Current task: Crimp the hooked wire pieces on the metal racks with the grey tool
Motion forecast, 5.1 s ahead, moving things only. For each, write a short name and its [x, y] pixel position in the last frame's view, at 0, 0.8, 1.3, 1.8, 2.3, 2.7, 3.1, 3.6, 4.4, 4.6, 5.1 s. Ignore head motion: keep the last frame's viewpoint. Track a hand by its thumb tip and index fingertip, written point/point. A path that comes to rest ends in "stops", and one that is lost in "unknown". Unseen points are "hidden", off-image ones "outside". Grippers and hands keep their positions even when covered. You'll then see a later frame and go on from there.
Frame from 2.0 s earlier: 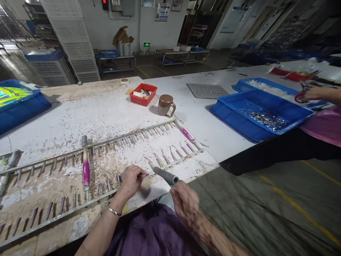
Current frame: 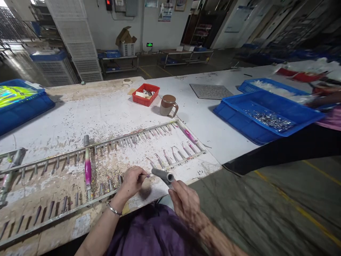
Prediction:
grey T-shaped pipe tool: [165, 177] [153, 177] [158, 172] [160, 175] [167, 169] [164, 169] [162, 168] [160, 171] [157, 177] [165, 171] [172, 166]
left hand: [143, 175]/[147, 178] [143, 175]/[147, 178] [144, 175]/[147, 178] [143, 174]/[147, 176] [144, 172]/[146, 174] [142, 173]/[144, 178] [142, 174]/[144, 179] [141, 174]/[144, 178] [141, 175]/[145, 179] [142, 174]/[145, 180] [141, 170]/[141, 172]
right hand: [168, 190]/[165, 174] [164, 188]/[158, 175] [165, 185]/[160, 171] [168, 186]/[162, 172] [173, 182]/[170, 169] [171, 183]/[167, 169] [169, 183]/[165, 168] [169, 185]/[164, 171] [166, 187]/[160, 174] [171, 187]/[167, 172] [178, 178]/[174, 169]

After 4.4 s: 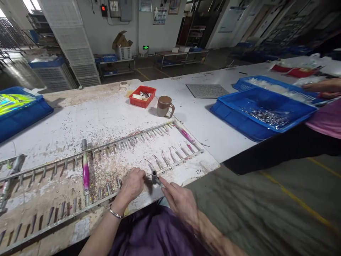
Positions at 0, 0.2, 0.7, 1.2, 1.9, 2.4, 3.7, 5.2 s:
grey T-shaped pipe tool: [155, 177] [163, 171] [170, 166] [170, 163] [173, 166] [176, 169] [170, 169] [173, 165]
left hand: [140, 176]/[144, 180] [141, 175]/[144, 181] [139, 171]/[139, 173] [135, 169]/[134, 172] [155, 166]/[156, 169] [158, 165]/[159, 168] stops
right hand: [165, 187]/[158, 175] [169, 187]/[164, 172] [177, 178]/[173, 168] [174, 175]/[173, 165] unknown

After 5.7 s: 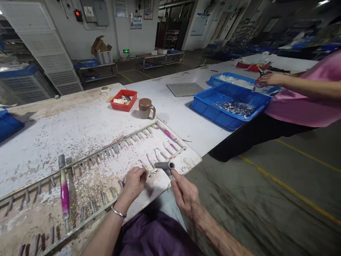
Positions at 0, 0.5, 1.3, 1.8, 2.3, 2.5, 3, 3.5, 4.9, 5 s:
grey T-shaped pipe tool: [165, 167] [156, 171] [161, 165] [164, 171] [159, 169] [160, 168] [157, 168] [167, 166] [167, 166] [158, 170]

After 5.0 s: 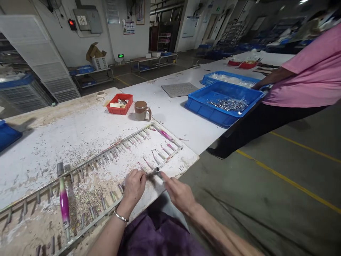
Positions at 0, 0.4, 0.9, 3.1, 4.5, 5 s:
grey T-shaped pipe tool: [156, 171] [163, 170] [162, 169] [163, 172] [177, 170] [172, 166]
left hand: [143, 174]/[145, 177] [143, 174]/[146, 173] [141, 176]/[145, 179] [142, 176]/[146, 179] [151, 170]/[153, 173] [151, 171]/[154, 173]
right hand: [168, 183]/[161, 172] [173, 183]/[166, 171] [171, 183]/[165, 170] [171, 186]/[165, 175] [182, 185]/[179, 174] [175, 180]/[172, 165]

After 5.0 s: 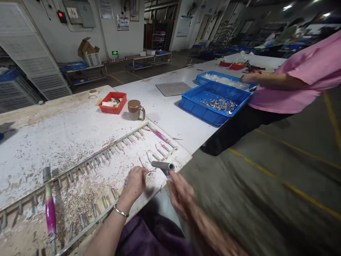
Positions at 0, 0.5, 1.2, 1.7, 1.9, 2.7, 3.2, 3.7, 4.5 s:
grey T-shaped pipe tool: [164, 167] [153, 172] [155, 169] [160, 163] [153, 168] [157, 169] [156, 171] [157, 167] [160, 164]
right hand: [168, 182]/[165, 167] [164, 181]/[157, 169] [166, 179]/[159, 165] [168, 179]/[163, 165] [165, 179]/[159, 166] [170, 180]/[164, 168] [167, 183]/[161, 170] [168, 178]/[161, 165] [168, 179]/[163, 166]

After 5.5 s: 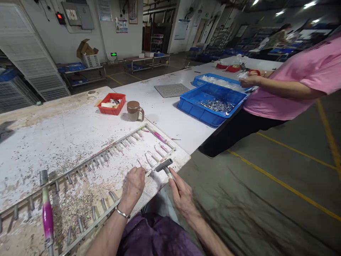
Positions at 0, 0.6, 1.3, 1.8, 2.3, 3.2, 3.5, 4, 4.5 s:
grey T-shaped pipe tool: [165, 166] [156, 167] [156, 168] [153, 166] [158, 168] [151, 171] [151, 173] [156, 170] [164, 169]
left hand: [142, 171]/[144, 172] [142, 173]/[144, 176] [142, 175]/[145, 177] [143, 173]/[146, 174] [137, 177]/[143, 176] [140, 177]/[145, 178] [140, 178]/[145, 178] [140, 178]/[145, 177] [144, 176]/[148, 175]
right hand: [171, 179]/[167, 168] [166, 178]/[160, 166] [166, 179]/[159, 167] [162, 178]/[156, 168] [166, 182]/[161, 170] [161, 182]/[153, 171] [163, 183]/[156, 171] [165, 185]/[160, 171] [171, 184]/[167, 171]

